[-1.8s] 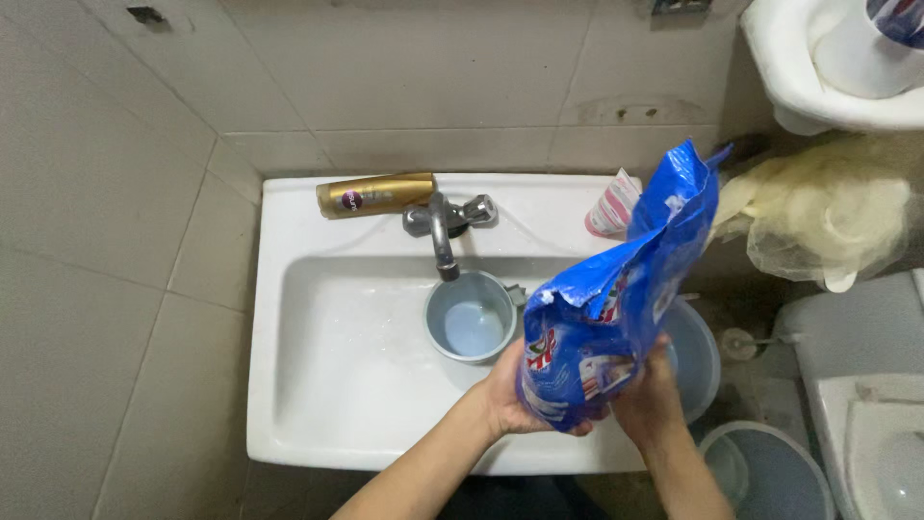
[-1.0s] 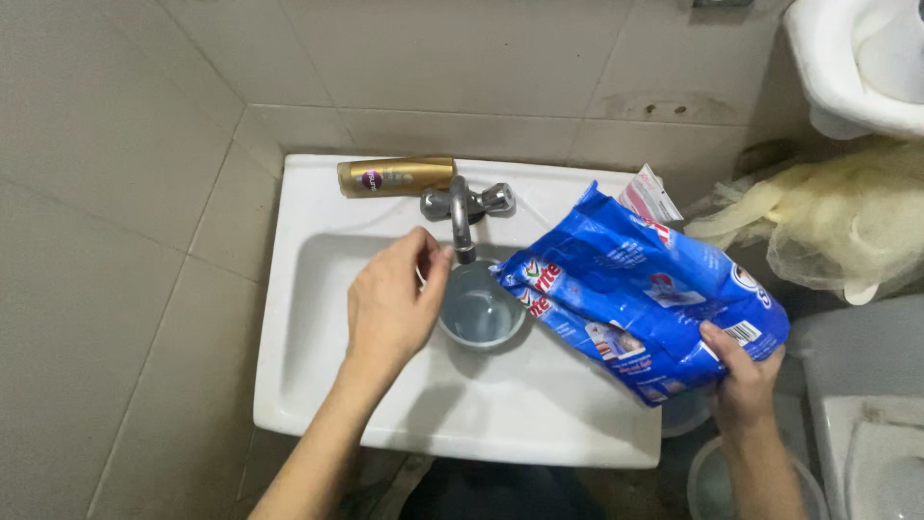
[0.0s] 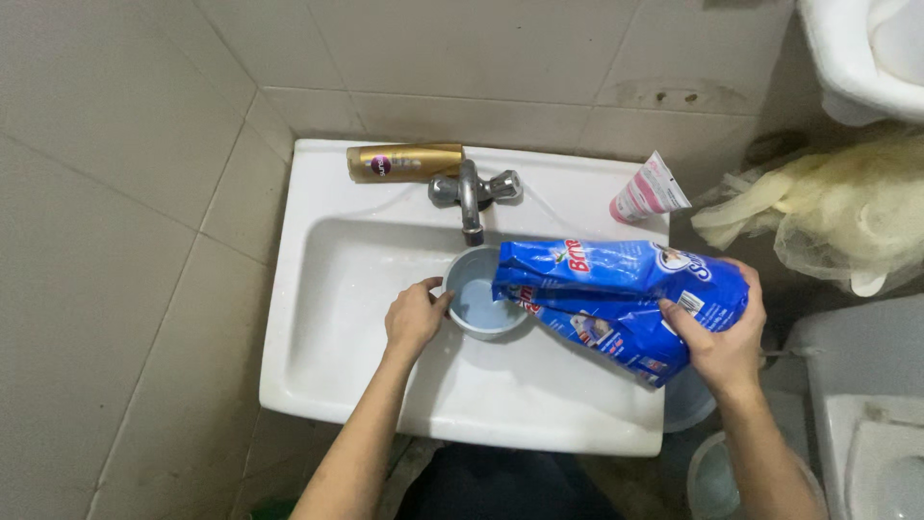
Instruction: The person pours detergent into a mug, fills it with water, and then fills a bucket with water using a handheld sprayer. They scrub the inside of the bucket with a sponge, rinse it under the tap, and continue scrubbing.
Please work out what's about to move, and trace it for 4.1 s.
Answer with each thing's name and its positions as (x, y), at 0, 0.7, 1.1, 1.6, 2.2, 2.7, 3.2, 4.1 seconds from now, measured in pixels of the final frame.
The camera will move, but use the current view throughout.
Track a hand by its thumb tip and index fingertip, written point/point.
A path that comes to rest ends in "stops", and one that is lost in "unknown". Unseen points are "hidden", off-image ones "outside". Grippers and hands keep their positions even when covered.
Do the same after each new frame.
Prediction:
blue detergent bag: (621, 303) (613, 304) (633, 311) (612, 311) (622, 308) (643, 307) (630, 316) (650, 310)
light blue plastic mug: (487, 293) (487, 294) (489, 292) (488, 298) (486, 288) (484, 286) (491, 291) (482, 271)
left hand: (450, 293)/(441, 279) (451, 293)/(442, 279) (451, 294)/(444, 279) (451, 294)/(446, 278) (450, 288)/(442, 275) (409, 247)/(400, 239) (459, 296)/(449, 281) (446, 280)/(432, 276)
right hand: (665, 303)/(711, 265) (658, 301)/(700, 265) (685, 323)/(701, 303) (657, 314)/(696, 282) (672, 318)/(701, 296) (695, 340)/(679, 309) (685, 323)/(709, 294) (708, 337)/(710, 310)

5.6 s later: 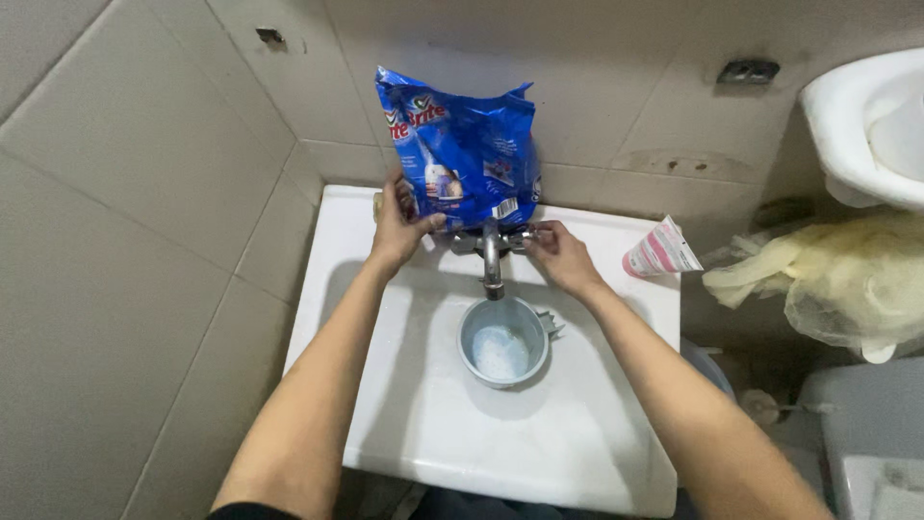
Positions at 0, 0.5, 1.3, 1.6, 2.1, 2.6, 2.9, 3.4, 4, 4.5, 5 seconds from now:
blue detergent bag: (465, 156) (483, 152) (483, 152) (505, 172) (530, 167) (544, 169) (487, 176) stops
light blue plastic mug: (504, 341) (505, 329) (512, 351) (512, 351) (512, 351) (512, 351) (512, 351) (484, 360) (495, 364) (500, 368) (492, 389)
chrome tap knob: (531, 238) (528, 230) (555, 258) (555, 258) (555, 258) (555, 258) (555, 258) (555, 258) (519, 257) (526, 258) (518, 259)
left hand: (440, 224)/(401, 175) (475, 347)/(457, 327) (449, 308)/(434, 295) (459, 240)/(434, 202) (496, 230)/(462, 190) (510, 230)/(473, 185) (478, 243)/(455, 208) (453, 364)/(444, 352) (461, 378)/(449, 366) (469, 384)/(455, 364) (459, 410)/(448, 361)
right hand: (525, 247)/(536, 232) (523, 225)/(536, 217) (553, 230)/(576, 224) (553, 208)/(577, 186) (577, 205)/(584, 202) (597, 201)/(605, 202) (593, 226)/(617, 214) (482, 363)/(476, 367) (515, 270)/(538, 239) (522, 252)/(535, 257) (520, 258)/(541, 284)

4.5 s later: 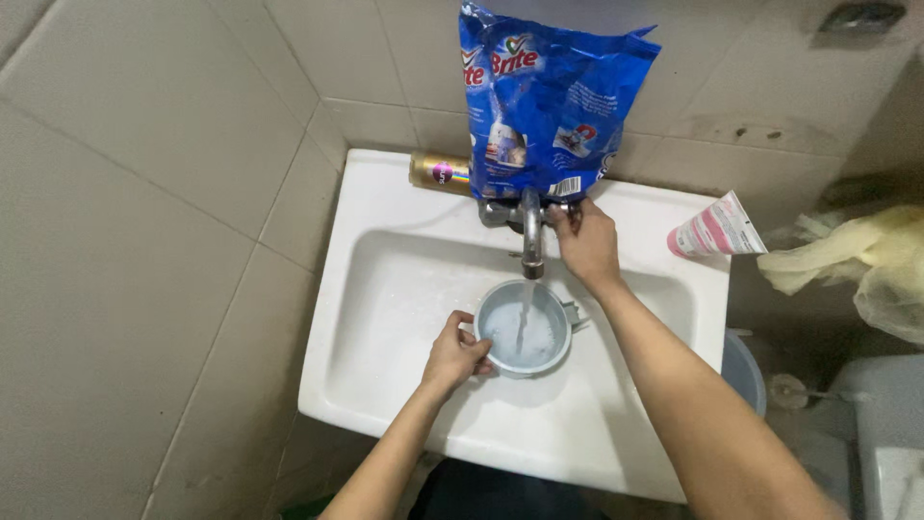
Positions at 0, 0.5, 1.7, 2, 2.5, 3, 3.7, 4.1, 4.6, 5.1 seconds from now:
light blue plastic mug: (523, 328) (513, 348) (552, 343) (549, 349) (562, 335) (575, 291) (575, 291) (575, 291) hidden hidden
chrome tap knob: (563, 214) (552, 215) (530, 214) (530, 214) (530, 214) (530, 214) hidden hidden hidden hidden
left hand: (488, 342)/(475, 321) (477, 366)/(469, 317) (522, 366)/(505, 318) (523, 368)/(503, 329) (554, 352)/(522, 293) (685, 386)/(721, 322) outside outside outside outside
right hand: (553, 209)/(567, 215) (551, 215)/(571, 245) (529, 375)/(537, 371) (573, 337)/(559, 339) (607, 354)/(591, 341) (693, 385)/(703, 338) outside outside outside outside

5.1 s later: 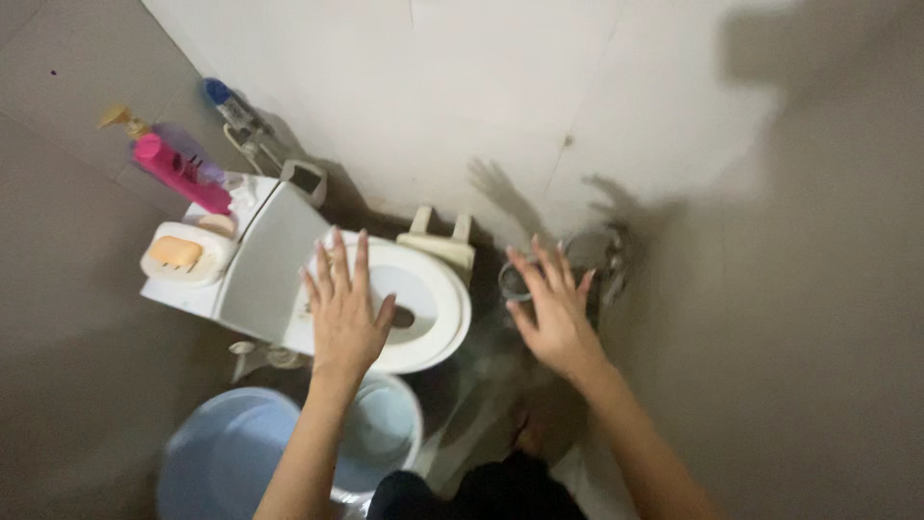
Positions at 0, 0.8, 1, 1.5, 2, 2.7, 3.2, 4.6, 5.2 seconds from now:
green scouring pad: hidden (333, 142) (333, 142) (333, 142) (333, 142) (333, 142) (358, 142) outside outside
left hand: (400, 293)/(363, 230) (381, 229)/(325, 183) (375, 210)/(317, 160) (362, 178)/(312, 141) (347, 171)/(311, 143) (348, 177)/(318, 156) (346, 165)/(320, 178) outside outside
right hand: (515, 305)/(516, 253) (486, 185)/(465, 142) (469, 170)/(442, 130) (412, 157)/(383, 139) (379, 166)/(367, 160) (381, 157)/(368, 152) (380, 133)/(376, 136) outside outside

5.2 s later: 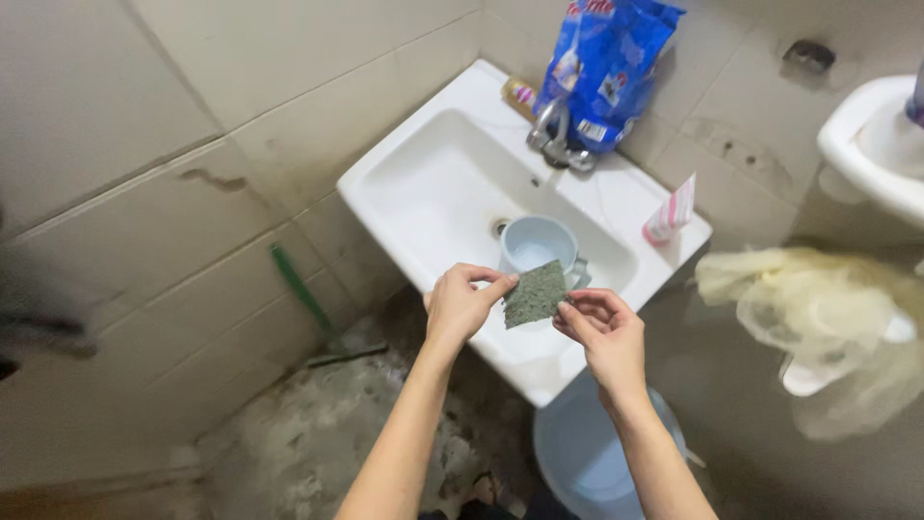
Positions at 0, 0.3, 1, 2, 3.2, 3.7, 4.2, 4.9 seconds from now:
green scouring pad: (534, 295) (518, 220) (466, 219) hidden hidden hidden hidden hidden
left hand: (516, 278)/(502, 281) (497, 218)/(482, 212) (465, 153)/(465, 142) (578, 260)/(625, 204) outside/(823, 514) outside outside outside
right hand: (566, 308)/(570, 296) (543, 235)/(552, 224) (471, 236)/(470, 239) (583, 296)/(633, 266) outside outside outside outside

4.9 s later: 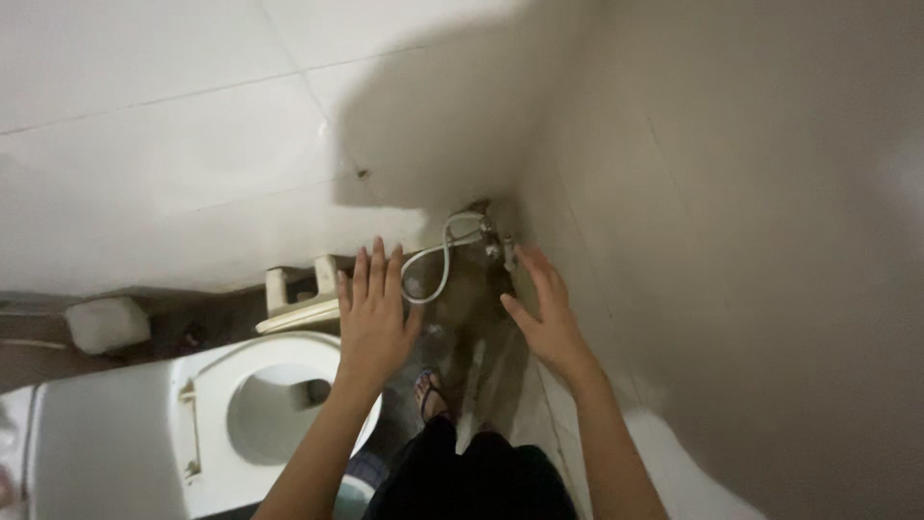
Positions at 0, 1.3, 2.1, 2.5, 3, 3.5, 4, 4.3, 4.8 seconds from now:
white handheld sprayer: (510, 254) (514, 217) (472, 248) (406, 263) (385, 345) (328, 442) (273, 459) (288, 437) (305, 457)
left hand: (421, 309)/(395, 248) (457, 257)/(459, 225) (467, 257)/(460, 261) (412, 285)/(415, 291) (422, 368)/(425, 364) outside outside outside outside
right hand: (505, 300)/(523, 252) (516, 203)/(511, 202) (438, 325)/(429, 320) (409, 274)/(410, 250) (348, 364)/(360, 370) (327, 452)/(330, 438) (282, 462)/(291, 447) (298, 439)/(310, 425) (306, 463)/(315, 450)

